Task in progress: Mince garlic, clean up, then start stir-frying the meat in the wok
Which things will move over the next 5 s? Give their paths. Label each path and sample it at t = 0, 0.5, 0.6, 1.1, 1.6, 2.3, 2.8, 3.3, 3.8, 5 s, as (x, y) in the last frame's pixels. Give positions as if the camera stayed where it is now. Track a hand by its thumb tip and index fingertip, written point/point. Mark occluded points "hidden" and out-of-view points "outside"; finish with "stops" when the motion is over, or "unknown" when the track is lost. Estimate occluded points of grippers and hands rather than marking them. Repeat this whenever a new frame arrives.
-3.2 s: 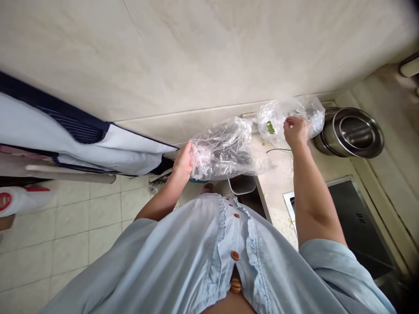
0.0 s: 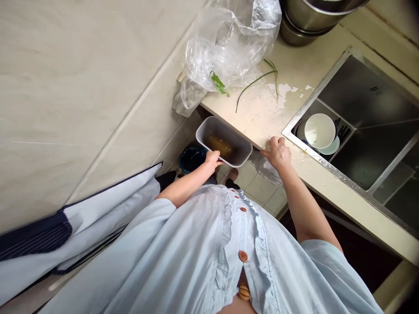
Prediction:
gray hanging trash bin: (224, 142) (223, 142) (223, 142) (222, 143) (217, 148) (193, 169) (233, 159) (302, 141) outside outside
clear plastic bag: (268, 169) (254, 171) (252, 171) (241, 173) (240, 172) (241, 175) (247, 172) (247, 187) (292, 219) (339, 262)
dark red-brown cabinet door: hidden hidden hidden (251, 152) (230, 137) (227, 135) (242, 146) hidden hidden hidden
left hand: (221, 155)/(220, 150) (221, 155)/(219, 150) (220, 155)/(218, 150) (217, 157)/(216, 151) (211, 161)/(210, 155) (190, 184)/(188, 176) unknown

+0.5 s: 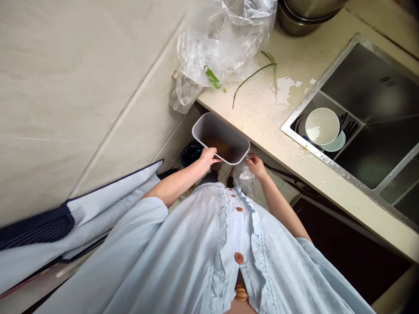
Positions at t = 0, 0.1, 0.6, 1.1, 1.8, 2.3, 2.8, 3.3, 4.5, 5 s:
gray hanging trash bin: (221, 139) (220, 139) (220, 139) (214, 145) (187, 166) (224, 155) (292, 134) outside outside outside
clear plastic bag: (253, 168) (251, 168) (240, 170) (239, 170) (240, 172) (245, 169) (245, 184) (290, 217) (340, 262) (338, 262)
dark red-brown cabinet door: hidden hidden (250, 149) (229, 134) (226, 132) (240, 143) hidden hidden hidden hidden
left hand: (218, 152)/(217, 147) (217, 152)/(216, 147) (215, 153)/(214, 148) (209, 158)/(208, 152) (185, 180)/(184, 173) unknown

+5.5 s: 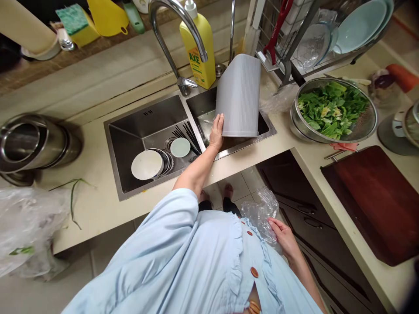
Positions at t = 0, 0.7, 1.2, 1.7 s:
gray hanging trash bin: (238, 98) (236, 110) (229, 102) (217, 87)
clear plastic bag: (261, 215) (258, 207) (252, 199) (253, 197)
left hand: (227, 129)/(221, 114) (219, 119)/(218, 102) unknown
right hand: (269, 221)/(266, 220) (266, 213)/(264, 213) (260, 208)/(258, 208) (260, 198)/(257, 197)

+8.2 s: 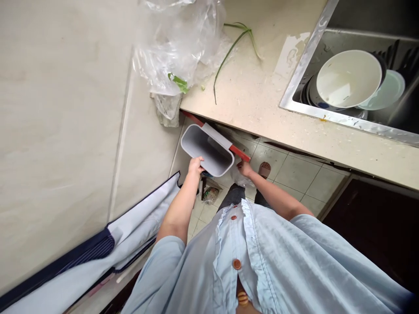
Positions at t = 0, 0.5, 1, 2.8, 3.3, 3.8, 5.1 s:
gray hanging trash bin: (208, 150) (220, 138) stops
clear plastic bag: hidden hidden (253, 176) (216, 116) (219, 141) (217, 140) (213, 139)
left hand: (204, 160)/(201, 156) (218, 149)/(215, 147) (216, 151)/(214, 150) (160, 145)/(180, 148) (214, 128)/(215, 123) (200, 127)/(208, 124) (192, 118)/(192, 117)

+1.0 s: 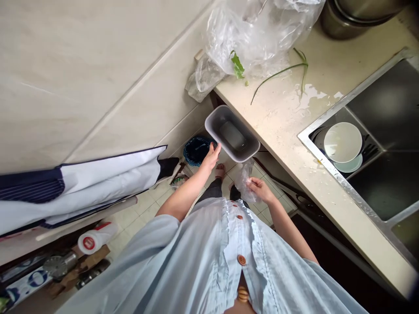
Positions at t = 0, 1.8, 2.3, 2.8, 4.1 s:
clear plastic bag: (245, 181) (251, 115) (229, 137) (230, 136) (228, 133)
left hand: (223, 145)/(219, 143) (178, 111)/(195, 124) (233, 124)/(237, 120) (223, 115)/(231, 118) (218, 104)/(218, 102)

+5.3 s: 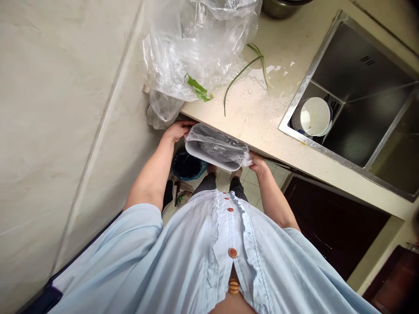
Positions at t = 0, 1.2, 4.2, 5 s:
clear plastic bag: (218, 145) (216, 147) (262, 160) hidden
left hand: (195, 128)/(198, 126) (183, 148)/(182, 147) (324, 170)/(329, 163) unknown
right hand: (245, 151)/(247, 154) (235, 175)/(234, 175) (404, 147)/(385, 149) (415, 171)/(409, 173)

